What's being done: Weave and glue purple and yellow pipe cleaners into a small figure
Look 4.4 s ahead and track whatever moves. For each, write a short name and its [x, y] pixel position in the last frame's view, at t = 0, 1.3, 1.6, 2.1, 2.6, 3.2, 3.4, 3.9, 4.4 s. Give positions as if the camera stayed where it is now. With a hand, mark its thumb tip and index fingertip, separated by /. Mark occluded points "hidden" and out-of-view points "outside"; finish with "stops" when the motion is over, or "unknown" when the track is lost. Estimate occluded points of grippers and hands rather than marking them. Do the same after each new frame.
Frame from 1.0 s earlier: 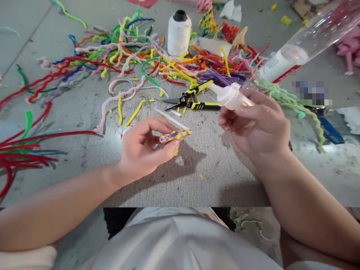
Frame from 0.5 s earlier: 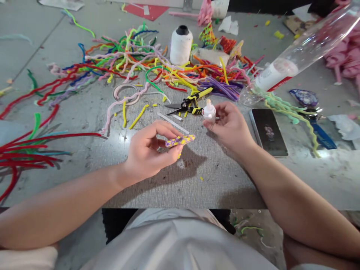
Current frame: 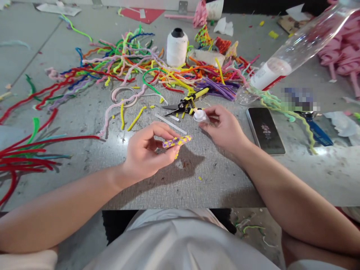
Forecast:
white glue bottle with yellow label: [200, 116] [209, 117] [209, 117] [208, 118] [207, 116] stops
right hand: [198, 123]/[202, 116] [205, 126]/[203, 119] [215, 122]/[211, 110] [215, 116]/[215, 114] [218, 113]/[220, 108] [222, 104]/[223, 102] [221, 104]/[221, 102] [214, 107]/[220, 102] [213, 108]/[220, 105]

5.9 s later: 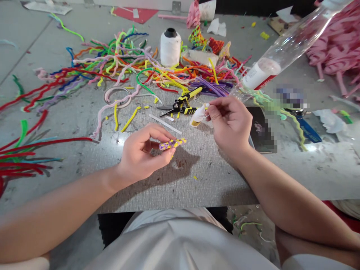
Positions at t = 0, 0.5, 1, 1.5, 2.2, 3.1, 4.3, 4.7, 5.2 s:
white glue bottle with yellow label: [199, 116] [199, 116] [199, 117] [198, 118] [198, 119] [197, 119] [202, 117] [294, 64] [297, 82]
right hand: [208, 106]/[208, 108] [209, 104]/[210, 105] [209, 104]/[212, 106] [208, 106]/[211, 107] [208, 109]/[207, 115] [205, 110]/[215, 121] [196, 127]/[198, 120] [264, 75]/[279, 70] [278, 89]/[289, 87]

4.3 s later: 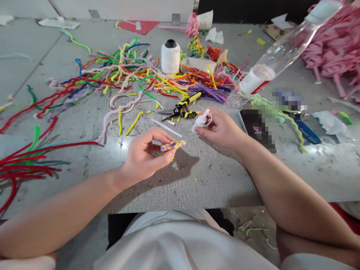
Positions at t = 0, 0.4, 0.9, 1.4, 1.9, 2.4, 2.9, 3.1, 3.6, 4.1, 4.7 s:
white glue bottle with yellow label: [201, 121] [286, 73] [295, 86] [281, 87] [285, 85] stops
bundle of short purple pipe cleaners: [211, 93] [211, 93] [211, 93] [211, 93] [211, 93] [202, 91] [214, 81] [217, 74] [209, 82] [203, 89] [215, 79]
right hand: [196, 130]/[198, 123] [259, 80]/[272, 76] [276, 92]/[287, 90] [265, 95]/[273, 93] [287, 74]/[283, 88] [204, 100]/[207, 96] [220, 89]/[220, 86] [221, 84]/[220, 80] unknown

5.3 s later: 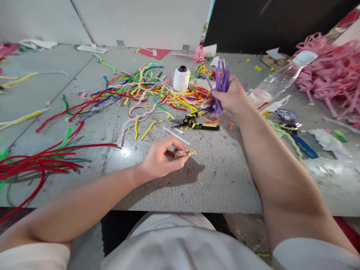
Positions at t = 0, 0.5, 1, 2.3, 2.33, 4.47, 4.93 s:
bundle of short purple pipe cleaners: [221, 89] [221, 95] [226, 100] [255, 73] [256, 72] [89, 120] [89, 120]
left hand: [186, 158]/[182, 154] [187, 159]/[182, 155] [187, 158]/[183, 155] [186, 158]/[183, 155] [186, 159]/[183, 155] [192, 166]/[187, 163] [190, 166]/[188, 162]
right hand: [211, 94]/[218, 84] [213, 80]/[217, 87] [213, 97]/[217, 96] [225, 88]/[237, 66] [226, 87]/[237, 66] [85, 108]/[73, 100] [187, 91]/[190, 93]

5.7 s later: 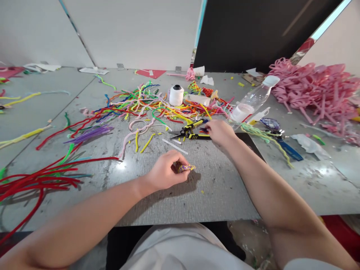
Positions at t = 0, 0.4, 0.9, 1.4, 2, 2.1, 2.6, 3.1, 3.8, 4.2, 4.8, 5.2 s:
black and yellow scissors: [188, 132] [188, 132] [187, 132] [177, 137] stops
small blue tassel with loop: [205, 121] [205, 121] [205, 121] [205, 121] [205, 121] [205, 121] [205, 121] [196, 123] [203, 118] [199, 120] [203, 117] [203, 115]
right hand: [210, 129]/[205, 129] [213, 127]/[211, 127] [196, 126]/[190, 126] [187, 127]/[181, 126] [201, 124]/[195, 123] unknown

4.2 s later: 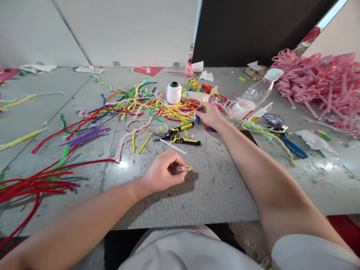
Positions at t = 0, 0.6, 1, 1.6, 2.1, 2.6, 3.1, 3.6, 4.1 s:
purple and yellow woven pipe cleaner figure: [183, 169] [183, 169] [184, 169] [185, 169] [185, 169] [185, 169] [184, 169] [179, 160] [182, 163]
small blue tassel with loop: [197, 119] [201, 115] [201, 115] [205, 115] [195, 113] [198, 118] [191, 121] hidden [185, 178]
left hand: [184, 171]/[183, 169] [184, 172]/[183, 169] [184, 172]/[184, 169] [184, 172]/[183, 169] [184, 172]/[184, 170] [184, 172]/[183, 169] [184, 173]/[184, 170] [183, 165]/[179, 160] [183, 169]/[177, 163]
right hand: [196, 112]/[197, 111] [198, 105]/[201, 107] [198, 102]/[210, 104] [198, 98]/[203, 104] [197, 100]/[205, 103] [197, 102]/[203, 105] [190, 104]/[198, 108] [181, 129]/[192, 129] [185, 155]/[191, 156]

